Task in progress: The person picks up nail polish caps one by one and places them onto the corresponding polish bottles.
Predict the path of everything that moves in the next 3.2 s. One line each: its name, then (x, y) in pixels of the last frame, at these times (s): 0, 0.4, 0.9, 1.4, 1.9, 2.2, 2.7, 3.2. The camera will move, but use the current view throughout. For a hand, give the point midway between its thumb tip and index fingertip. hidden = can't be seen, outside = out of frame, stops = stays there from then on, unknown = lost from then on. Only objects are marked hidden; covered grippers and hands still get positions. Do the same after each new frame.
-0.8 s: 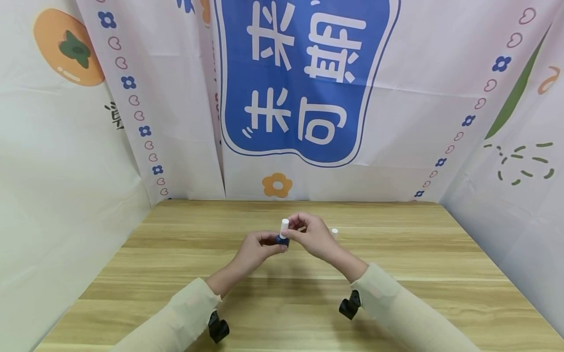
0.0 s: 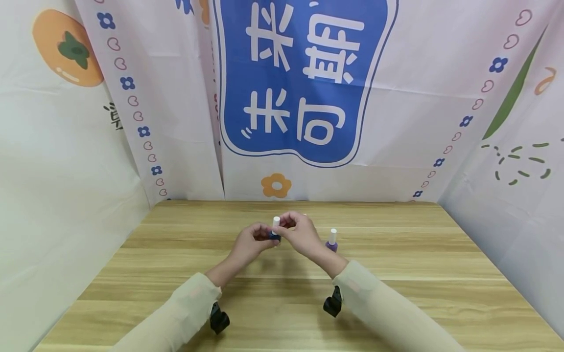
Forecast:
white nail polish cap: (276, 223) (273, 226) (272, 229) (271, 231) stops
right hand: (268, 225) (264, 228) (263, 230) (263, 232) stops

